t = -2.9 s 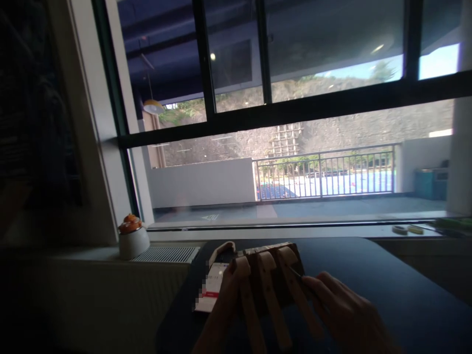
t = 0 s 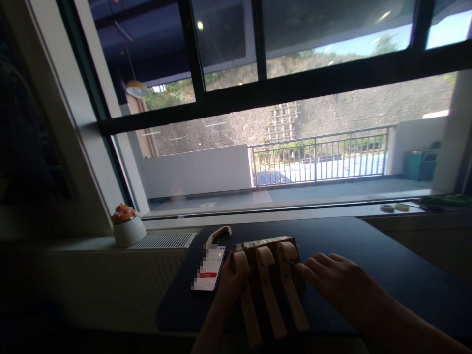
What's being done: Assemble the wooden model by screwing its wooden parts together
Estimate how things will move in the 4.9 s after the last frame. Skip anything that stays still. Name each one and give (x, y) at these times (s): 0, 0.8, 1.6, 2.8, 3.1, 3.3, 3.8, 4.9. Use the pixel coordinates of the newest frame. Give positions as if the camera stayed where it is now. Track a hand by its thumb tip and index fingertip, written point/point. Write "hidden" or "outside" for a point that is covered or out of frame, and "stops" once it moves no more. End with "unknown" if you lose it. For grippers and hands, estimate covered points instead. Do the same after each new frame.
wooden model with three curved slats: (268, 283) (265, 281) (269, 283) (265, 278) (269, 268) (270, 266) (268, 270) (268, 271)
black-handled screwdriver: (301, 265) (295, 264) (302, 271) (301, 259) (298, 253) (297, 253) (299, 255) (302, 258)
left hand: (252, 266)/(246, 256) (248, 268)/(242, 256) (248, 269)/(244, 257) (249, 266)/(243, 253) (254, 266)/(247, 248) (261, 275)/(251, 250) (257, 276)/(253, 259) (257, 276)/(253, 256)
right hand: (321, 272)/(301, 275) (314, 274)/(296, 271) (307, 274)/(305, 277) (310, 263)/(304, 256) (319, 266)/(304, 269) (320, 265)/(299, 260) (321, 266)/(310, 272) (330, 270)/(314, 272)

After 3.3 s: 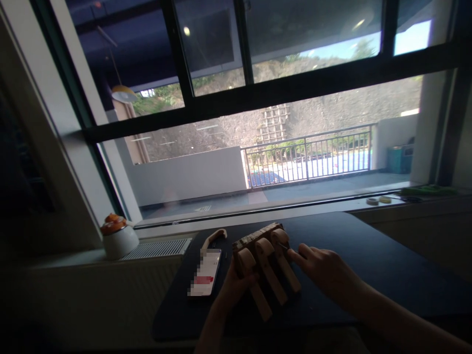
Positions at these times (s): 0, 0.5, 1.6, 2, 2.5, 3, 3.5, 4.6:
black-handled screwdriver: (289, 251) (291, 252) (294, 255) (293, 259) (299, 261) (294, 255) (298, 260) (296, 262)
right hand: (311, 260)/(291, 257) (312, 260)/(301, 268) (320, 264)/(305, 267) (304, 264)/(303, 273) (304, 266)/(299, 262) (318, 265)/(303, 269) (302, 262)/(306, 268) (300, 266)/(297, 265)

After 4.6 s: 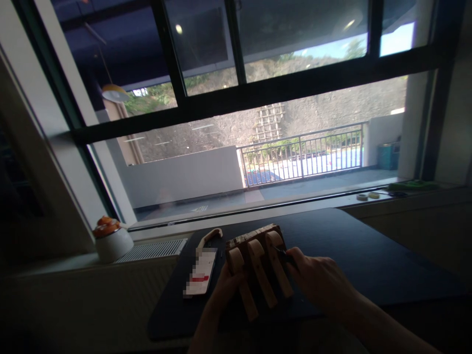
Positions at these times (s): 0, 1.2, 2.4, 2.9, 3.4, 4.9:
right hand: (292, 261)/(289, 260) (293, 260)/(291, 263) (301, 261)/(296, 268) (295, 258)/(295, 260) (308, 257)/(295, 260) (297, 256)/(295, 261)

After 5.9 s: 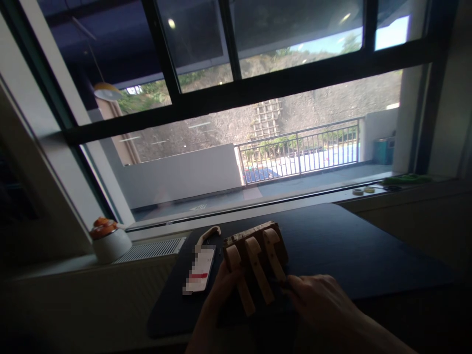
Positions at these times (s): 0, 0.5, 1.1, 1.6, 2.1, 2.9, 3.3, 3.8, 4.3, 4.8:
black-handled screwdriver: (282, 283) (288, 279) (288, 254) (284, 251) stops
right hand: (294, 288)/(293, 297) (298, 281)/(297, 289) (295, 258)/(290, 256) (294, 258)/(289, 258) (301, 259)/(286, 255) (290, 251)/(294, 262) (302, 258)/(293, 265) (289, 251)/(293, 262) (299, 255)/(293, 262) (289, 250)/(295, 265)

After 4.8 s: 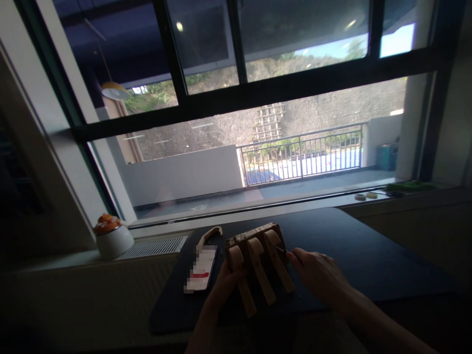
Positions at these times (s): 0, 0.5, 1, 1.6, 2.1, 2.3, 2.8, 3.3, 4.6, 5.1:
right hand: (291, 253)/(296, 268) (304, 256)/(290, 258) (293, 250)/(298, 259) (297, 260)/(288, 265) (293, 248)/(296, 257) (294, 257)/(287, 248) (298, 260)/(293, 265) (293, 256)/(296, 263) (308, 260)/(295, 260) (292, 252)/(296, 262)

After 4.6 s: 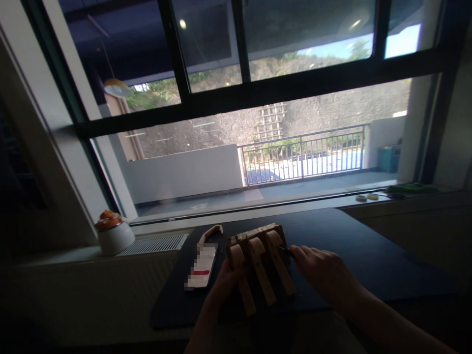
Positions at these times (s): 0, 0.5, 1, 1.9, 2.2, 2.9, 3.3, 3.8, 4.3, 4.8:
black-handled screwdriver: (288, 251) (291, 251) (288, 248) (296, 256) (286, 248) (296, 258) (284, 249) (293, 253) (290, 252) (295, 254)
right hand: (309, 259)/(296, 260) (294, 251)/(297, 262) (304, 255)/(296, 259) (298, 261)/(292, 252) (302, 259)/(291, 262) (297, 263)/(292, 252) (293, 258)/(291, 262) (295, 256)/(290, 249) (297, 257)/(292, 254) (299, 257)/(295, 255)

